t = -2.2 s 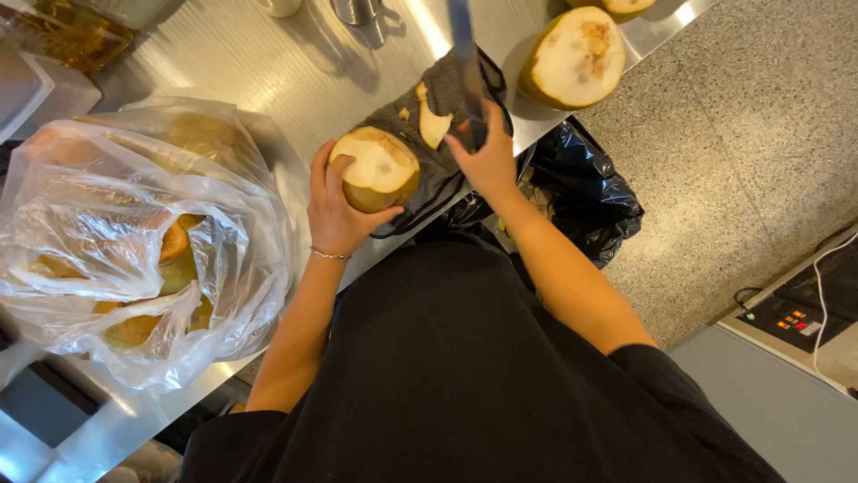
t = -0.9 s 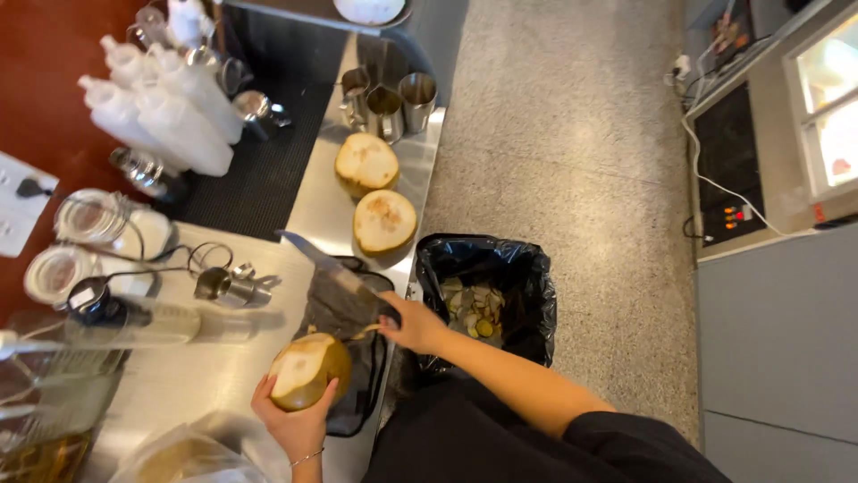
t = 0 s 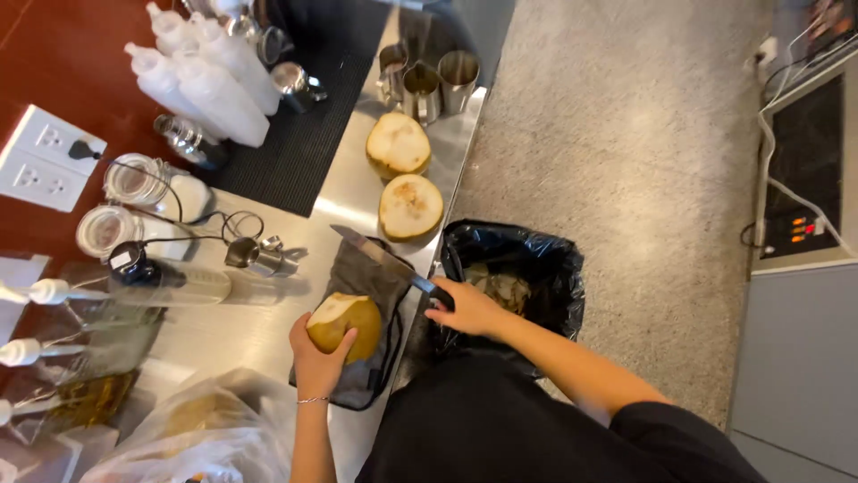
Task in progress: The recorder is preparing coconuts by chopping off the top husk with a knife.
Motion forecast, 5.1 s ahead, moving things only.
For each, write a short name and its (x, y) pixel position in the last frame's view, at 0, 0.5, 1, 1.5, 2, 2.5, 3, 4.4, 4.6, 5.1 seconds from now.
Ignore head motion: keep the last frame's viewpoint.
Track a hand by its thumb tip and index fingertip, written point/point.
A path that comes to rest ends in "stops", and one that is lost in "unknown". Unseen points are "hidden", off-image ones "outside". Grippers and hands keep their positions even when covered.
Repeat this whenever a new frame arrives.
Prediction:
green coconut with trimmed top: (345, 327) (336, 321) (336, 320) (316, 334) (317, 339) (331, 325) (326, 293) (326, 290) (324, 287) (323, 280)
long knife with black handle: (393, 264) (372, 268) (380, 267) (382, 266) (372, 266) (368, 266) (349, 262) (310, 265) (333, 270) (332, 259)
left hand: (349, 337)/(302, 320) (331, 324)/(292, 311) (343, 317)/(309, 298) (288, 342)/(281, 362) (319, 338)/(308, 341) (351, 330)/(307, 313) (357, 303)/(307, 288) (359, 296)/(326, 283) (362, 296)/(329, 285) (356, 292)/(322, 280)
right hand: (429, 314)/(429, 282) (405, 311)/(405, 287) (407, 308)/(411, 300) (411, 306)/(412, 293) (410, 308)/(407, 293) (406, 307)/(404, 293) (388, 291)/(385, 275) (391, 290)/(378, 277) (389, 293)/(374, 278) (409, 284)/(396, 269)

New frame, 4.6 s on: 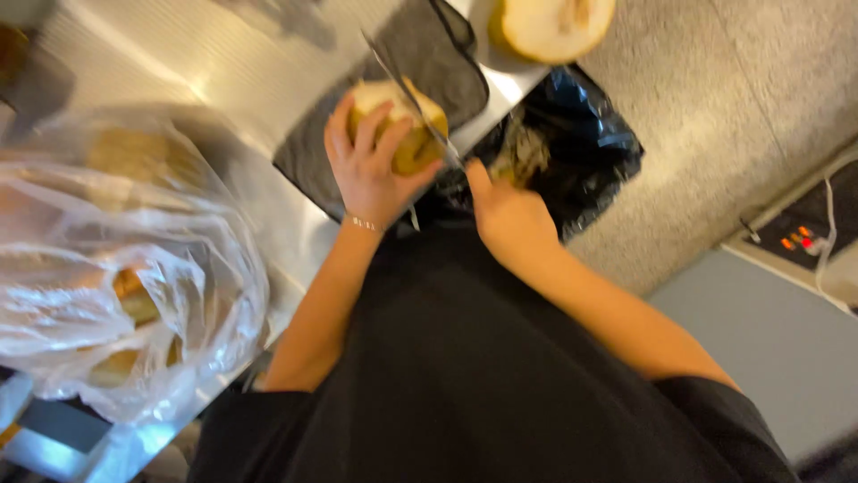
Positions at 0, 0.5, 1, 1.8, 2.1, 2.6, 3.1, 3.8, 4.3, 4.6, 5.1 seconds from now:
green coconut with trimmed top: (398, 126) (400, 115) (407, 122) (379, 151) (390, 142) (378, 132) (378, 125) (380, 108) (371, 125) (372, 134) (382, 114)
long knife with black handle: (418, 107) (411, 85) (428, 99) (436, 72) (460, 72) (412, 119) (399, 107) (403, 90) (398, 121) (390, 127) (403, 107)
left hand: (436, 162)/(410, 128) (432, 153)/(403, 116) (434, 151)/(399, 113) (410, 201)/(350, 151) (423, 186)/(353, 129) (423, 162)/(367, 115) (417, 158)/(369, 111) (416, 144)/(369, 90) (400, 155)/(354, 96) (396, 163)/(347, 104) (402, 153)/(352, 95)
right hand: (473, 178)/(466, 149) (490, 174)/(484, 147) (468, 167)/(478, 158) (449, 161)/(451, 144) (458, 153)/(456, 129) (448, 172)/(456, 155) (457, 173)/(465, 163) (455, 174)/(456, 157) (444, 183)/(439, 161) (437, 187)/(431, 164) (443, 168)/(448, 153)

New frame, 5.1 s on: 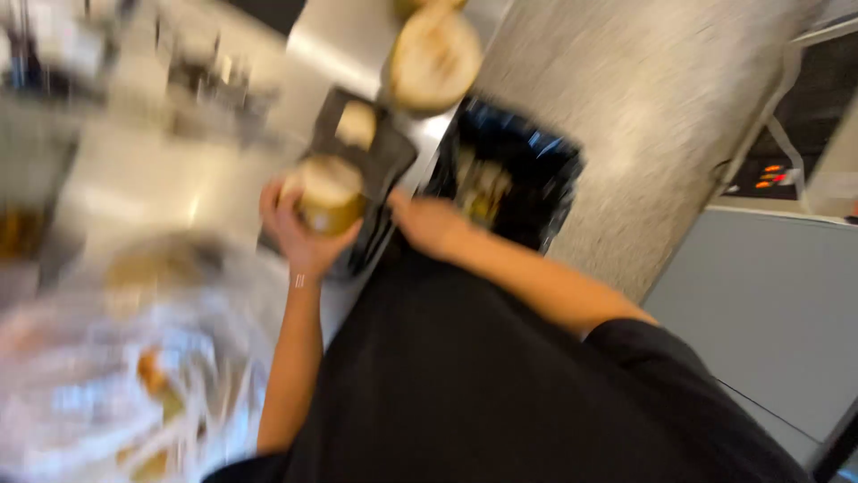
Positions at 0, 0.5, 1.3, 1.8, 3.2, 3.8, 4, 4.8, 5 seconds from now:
green coconut with trimmed top: (326, 195) (304, 195) (299, 189) (298, 185) (307, 197) (328, 219) (328, 202) (330, 186) (331, 182)
long knife with black handle: (344, 183) (348, 163) (343, 184) (328, 169) (371, 149) (359, 145) (359, 142) (357, 177) (351, 166)
left hand: (354, 219)/(295, 189) (341, 215)/(276, 189) (337, 204)/(283, 180) (335, 201)/(280, 174) (336, 226)/(275, 190) (346, 237)/(288, 200) (338, 217)/(305, 193) (363, 190)/(320, 176) (363, 189)/(320, 174)
right hand: (397, 220)/(398, 206) (390, 207)/(397, 192) (388, 225)/(392, 211) (370, 200)/(370, 190) (404, 202)/(409, 187) (394, 202)/(388, 185) (394, 201)/(393, 190) (404, 217)/(407, 201) (390, 203)/(393, 191)

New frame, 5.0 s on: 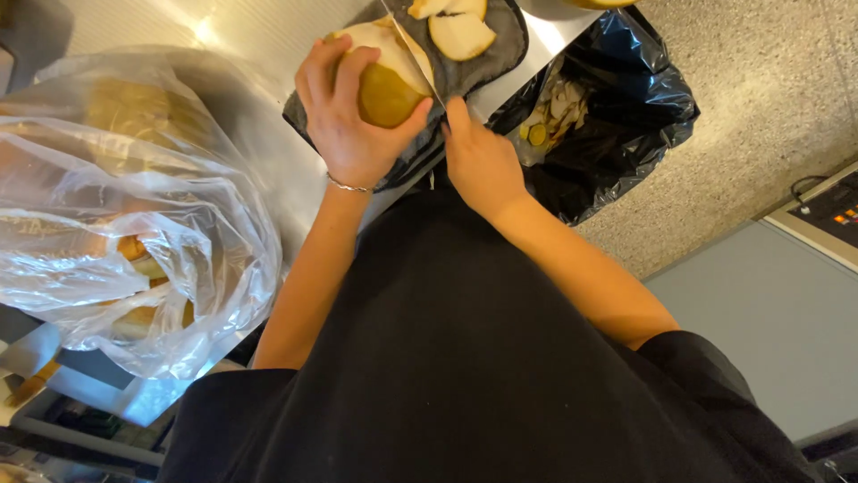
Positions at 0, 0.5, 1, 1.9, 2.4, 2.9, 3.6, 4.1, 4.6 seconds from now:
green coconut with trimmed top: (385, 74) (383, 68) (382, 72) (393, 89) (334, 133) (359, 124) (373, 118) (392, 107) (387, 109)
long knife with black handle: (416, 59) (426, 66) (421, 63) (443, 88) (477, 67) (396, 94) (393, 87) (420, 89) (426, 97)
left hand: (421, 98)/(375, 56) (418, 95)/(366, 48) (412, 101)/(352, 29) (415, 135)/(358, 46) (386, 176)/(291, 130) (403, 162)/(331, 112) (409, 158)/(355, 102) (415, 148)/(367, 81) (406, 131)/(355, 66)
right hand: (444, 128)/(454, 114) (461, 151)/(473, 127) (457, 145)/(470, 131) (476, 140)/(479, 113) (476, 136)/(490, 119) (438, 165)/(448, 150) (444, 164)/(451, 150) (459, 166)/(467, 151) (478, 173)/(486, 162)

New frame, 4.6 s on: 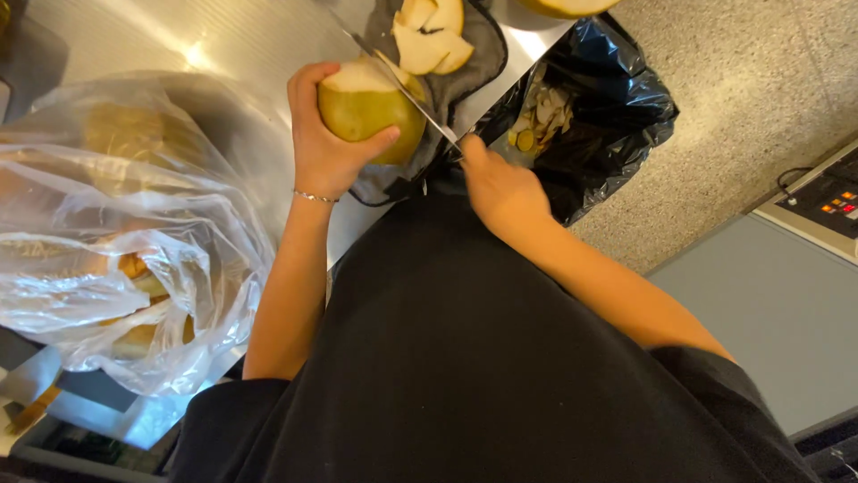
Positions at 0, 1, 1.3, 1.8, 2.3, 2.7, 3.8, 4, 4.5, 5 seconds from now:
green coconut with trimmed top: (371, 110) (293, 223) (299, 228) (294, 175) (352, 187) (354, 162) outside outside outside outside
long knife with black handle: (409, 97) (385, 81) (393, 69) (402, 36) (412, 61) (415, 67) outside outside outside outside
left hand: (392, 130)/(337, 70) (365, 212)/(289, 167) (372, 206)/(294, 165) (337, 168)/(250, 107) (371, 189)/(310, 111) (360, 186)/(314, 121) outside outside (346, 72)/(309, 25) (358, 82)/(332, 41)
right hand: (466, 166)/(473, 155) (415, 163)/(413, 149) (420, 165)/(414, 140) (431, 141)/(426, 122) (429, 143)/(430, 116) (437, 149)/(434, 132) (514, 109)/(523, 88) (525, 115)/(540, 91) (481, 94)/(497, 70) (402, 39)/outside

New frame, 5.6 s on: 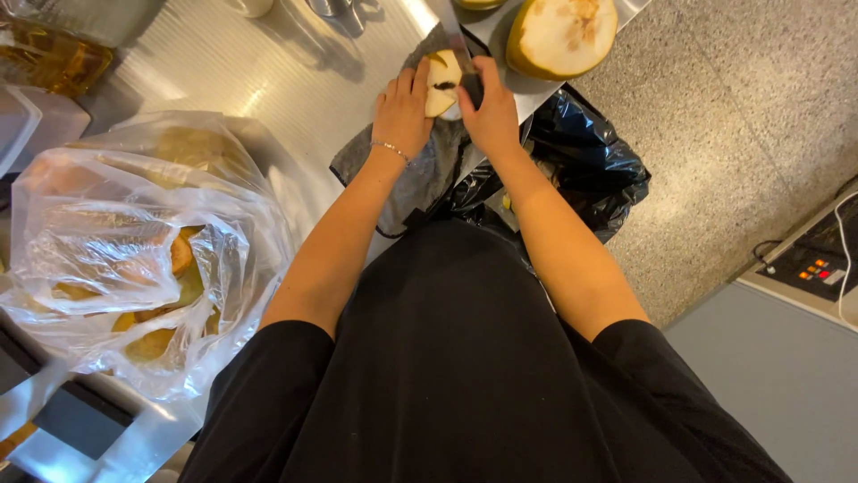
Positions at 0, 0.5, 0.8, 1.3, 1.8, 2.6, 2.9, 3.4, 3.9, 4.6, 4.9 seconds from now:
long knife with black handle: (457, 40) (475, 43) (496, 53) (620, 110) (616, 128) (459, 106) (472, 103) (661, 161) (564, 151) (383, 254) (357, 294)
bunch of coconut husk slices: (440, 81) (457, 52) (464, 41) (552, 71) hidden hidden hidden hidden hidden hidden hidden
pale coconut husk slice: (450, 109) (462, 98) (466, 105) (564, 140) hidden hidden hidden hidden hidden hidden hidden
small coconut husk chip: hidden hidden hidden (411, 110) (411, 110) (375, 126) hidden hidden hidden hidden hidden
clear plastic bag of coconuts: (150, 255) (150, 255) (150, 255) (150, 255) (150, 255) (150, 255) (150, 255) (150, 255) (150, 255) (216, 392) (219, 385)
left hand: (425, 116)/(425, 61) (443, 88)/(455, 54) (452, 96)/(452, 49) (488, 105)/(491, 86) (459, 161)/(452, 131) (388, 138)/(374, 124) (379, 131)/(380, 126) (567, 195)/(574, 189) (524, 205)/(519, 196) (274, 366)/(264, 362) (331, 372)/(328, 370)
right hand: (457, 88)/(473, 61) (457, 107)/(482, 73) (472, 115)/(494, 88) (574, 149)/(599, 145) (559, 179)/(582, 171) (463, 158)/(463, 143) (472, 159)/(472, 147) (614, 196)/(623, 186) (577, 212)/(580, 197) (401, 268)/(406, 262) (263, 342)/(250, 343)

